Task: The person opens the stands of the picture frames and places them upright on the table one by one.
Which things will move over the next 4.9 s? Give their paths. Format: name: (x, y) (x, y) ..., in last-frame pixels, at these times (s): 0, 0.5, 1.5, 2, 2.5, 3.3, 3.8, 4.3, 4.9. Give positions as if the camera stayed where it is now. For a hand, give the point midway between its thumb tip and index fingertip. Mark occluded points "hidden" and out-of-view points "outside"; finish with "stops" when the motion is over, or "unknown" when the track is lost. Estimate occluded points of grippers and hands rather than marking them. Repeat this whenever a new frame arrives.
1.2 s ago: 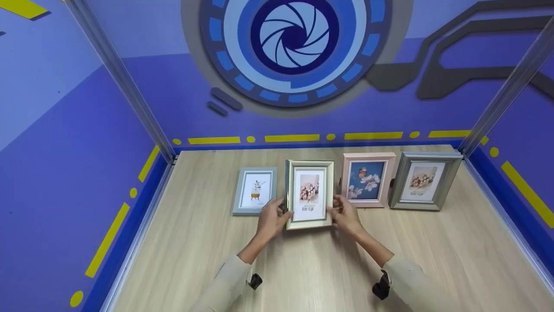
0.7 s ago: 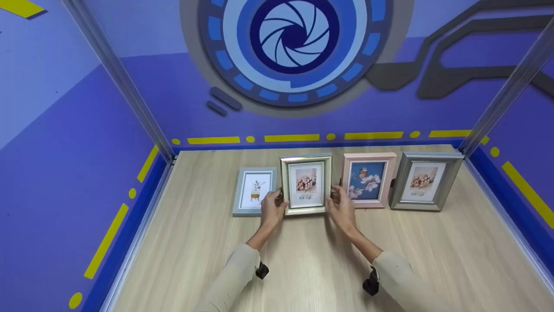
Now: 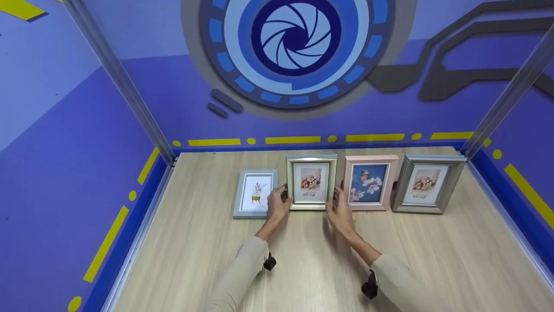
light blue picture frame: (256, 193) (256, 193) (256, 194) (254, 195) (254, 200) (253, 208) (258, 216) (283, 223) (309, 215)
left hand: (294, 196) (292, 196) (243, 204) (240, 209) (238, 213) (238, 226) (247, 237) (281, 237) (311, 237)
right hand: (334, 199) (334, 203) (283, 229) (272, 221) (272, 221) (281, 219) (283, 224) (301, 229) (315, 232)

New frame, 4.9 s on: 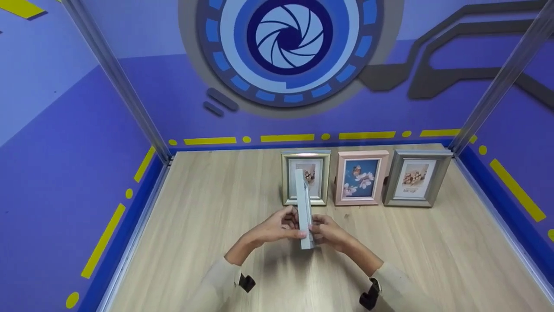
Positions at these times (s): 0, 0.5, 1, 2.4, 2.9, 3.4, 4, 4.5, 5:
light blue picture frame: (304, 209) (310, 207) (309, 206) (314, 210) (309, 210) (305, 211) (289, 205) (271, 200) (256, 193)
left hand: (306, 229) (309, 228) (307, 229) (293, 224) (299, 222) (295, 221) (269, 216) (256, 214) (243, 208)
right hand: (309, 226) (307, 228) (307, 229) (311, 233) (314, 226) (318, 221) (313, 212) (298, 206) (283, 201)

